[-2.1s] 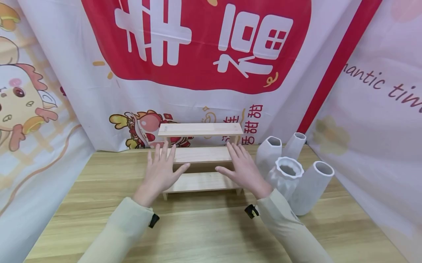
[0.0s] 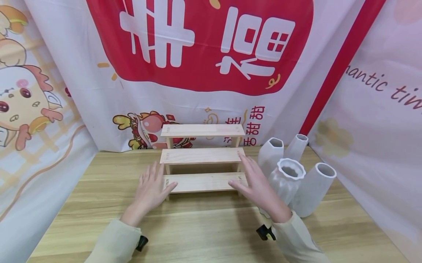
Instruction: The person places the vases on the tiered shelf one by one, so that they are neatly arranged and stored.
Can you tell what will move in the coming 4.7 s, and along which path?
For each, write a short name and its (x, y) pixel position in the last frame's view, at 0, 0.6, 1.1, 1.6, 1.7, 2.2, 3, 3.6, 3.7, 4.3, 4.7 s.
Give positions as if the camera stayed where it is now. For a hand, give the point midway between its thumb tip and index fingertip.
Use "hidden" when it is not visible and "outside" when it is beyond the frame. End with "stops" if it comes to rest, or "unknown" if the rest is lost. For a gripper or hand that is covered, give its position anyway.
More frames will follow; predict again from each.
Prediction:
white ribbed vase with scalloped rim: (283, 186) (283, 186) (283, 186) (283, 186) (283, 186) (283, 186) (279, 191) (279, 191) (279, 190) (277, 186) (267, 180)
right hand: (231, 166) (244, 171) (260, 174) (278, 177) (281, 177) (289, 172) (284, 167) (284, 168) (284, 167) (281, 160) (267, 152)

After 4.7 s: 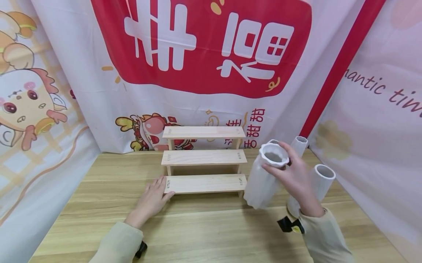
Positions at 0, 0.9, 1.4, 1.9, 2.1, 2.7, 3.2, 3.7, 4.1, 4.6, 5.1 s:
white ribbed vase with scalloped rim: (264, 178) (230, 169) (217, 166) (206, 163) (200, 163) (191, 163) (188, 163) stops
right hand: (266, 153) (229, 145) (214, 141) (203, 139) (197, 138) (186, 139) (183, 139) (180, 140) (181, 140) (181, 140) (185, 137)

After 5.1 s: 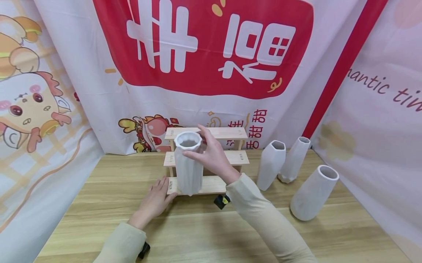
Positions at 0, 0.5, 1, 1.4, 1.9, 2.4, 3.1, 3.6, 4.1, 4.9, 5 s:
right hand: (187, 138) (197, 137) (213, 135) (229, 133) (247, 134) (262, 134) (277, 138) (285, 143) (298, 144) (321, 151) (322, 153)

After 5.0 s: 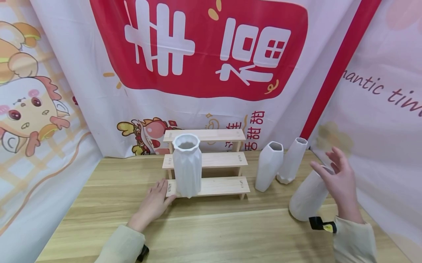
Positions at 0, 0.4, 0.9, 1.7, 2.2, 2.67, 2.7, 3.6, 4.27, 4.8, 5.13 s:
smooth white tapered vase: (310, 195) (310, 195) (310, 194) (310, 194) (309, 191) (301, 184) (300, 183) (278, 175) (259, 172) (240, 170) (233, 168)
right hand: (319, 154) (319, 162) (315, 167) (313, 169) (313, 167) (304, 160) (303, 159) (276, 151) (253, 148) (233, 146) (225, 145)

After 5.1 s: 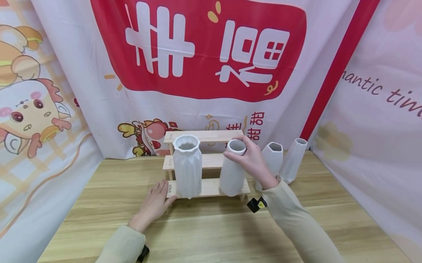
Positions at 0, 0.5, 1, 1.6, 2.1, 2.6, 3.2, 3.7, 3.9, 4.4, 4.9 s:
smooth white tapered vase: (233, 169) (227, 167) stops
right hand: (225, 146) (220, 144) (216, 143) (217, 142) (217, 141) (224, 136) (246, 130) (259, 132) (263, 132) (270, 139) (272, 145)

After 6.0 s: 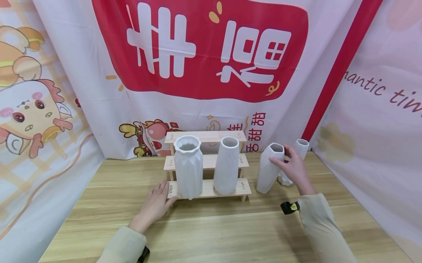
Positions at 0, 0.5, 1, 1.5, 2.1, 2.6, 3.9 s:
white faceted vase with angular mouth: (269, 168) (269, 168) (270, 167) (271, 158) (272, 145) (270, 141) (248, 119)
right hand: (272, 150) (272, 150) (271, 150) (273, 141) (273, 127) (271, 121) (248, 98)

